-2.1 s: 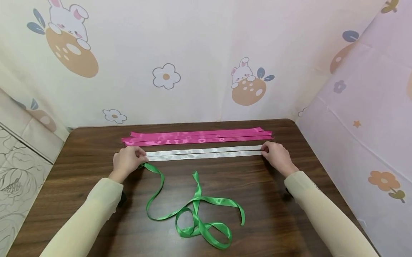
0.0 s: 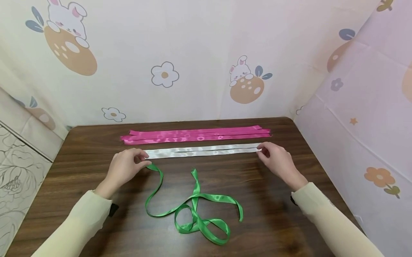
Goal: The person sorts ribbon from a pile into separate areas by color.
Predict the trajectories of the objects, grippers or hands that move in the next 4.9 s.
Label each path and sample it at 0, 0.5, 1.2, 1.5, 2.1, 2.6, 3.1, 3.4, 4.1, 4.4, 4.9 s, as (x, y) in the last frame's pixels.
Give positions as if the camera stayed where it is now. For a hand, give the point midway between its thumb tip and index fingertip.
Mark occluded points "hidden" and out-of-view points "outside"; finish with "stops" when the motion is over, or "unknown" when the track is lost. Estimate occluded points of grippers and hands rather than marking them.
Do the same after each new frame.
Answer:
green satin ribbon: (170, 212) (170, 212) (170, 212) (170, 212) (170, 212) (190, 197) (191, 196) (190, 193) (194, 183) (198, 178) (201, 169)
left hand: (154, 162) (160, 176) (177, 196) (183, 199) (197, 200) (194, 201) (194, 197) (192, 197) (181, 191) (175, 188) (161, 178)
right hand: (265, 152) (251, 164) (230, 183) (222, 191) (211, 200) (215, 197) (223, 189) (232, 182) (261, 169) (267, 165) (273, 158)

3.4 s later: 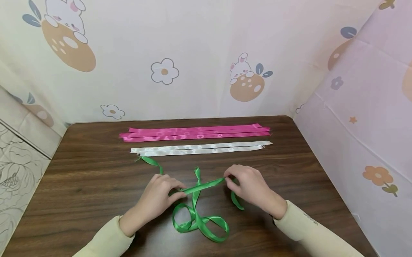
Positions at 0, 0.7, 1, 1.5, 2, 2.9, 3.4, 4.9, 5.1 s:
green satin ribbon: (190, 191) (194, 180) (198, 176) (201, 167) (201, 160) (199, 164) stops
left hand: (192, 195) (180, 188) (174, 185) (161, 176) (149, 165) (145, 167) (141, 168) (138, 166) (141, 168)
right hand: (232, 180) (261, 167) (267, 163) (272, 157) (273, 154) (276, 159) (278, 158) (287, 153) (283, 154)

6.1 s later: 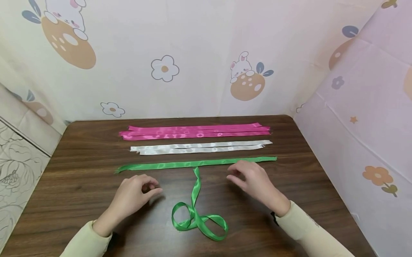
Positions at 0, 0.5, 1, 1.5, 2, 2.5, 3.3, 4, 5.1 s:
green satin ribbon: (213, 216) (213, 216) (213, 216) (204, 229) (204, 230) (194, 229) (162, 198) (177, 185) (194, 172)
left hand: (165, 191) (174, 204) (180, 211) (181, 215) (175, 217) (172, 212) (161, 203) (146, 198) (126, 183)
right hand: (234, 176) (214, 189) (196, 201) (191, 210) (200, 211) (204, 204) (242, 178) (279, 166) (299, 159)

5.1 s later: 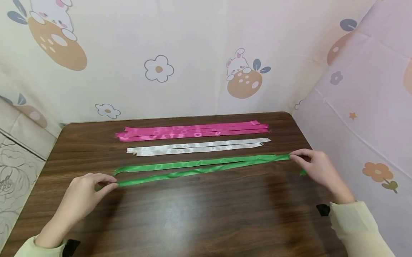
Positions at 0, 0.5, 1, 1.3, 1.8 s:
left hand: (122, 186) (119, 179) stops
right hand: (298, 157) (289, 159) (284, 163) stops

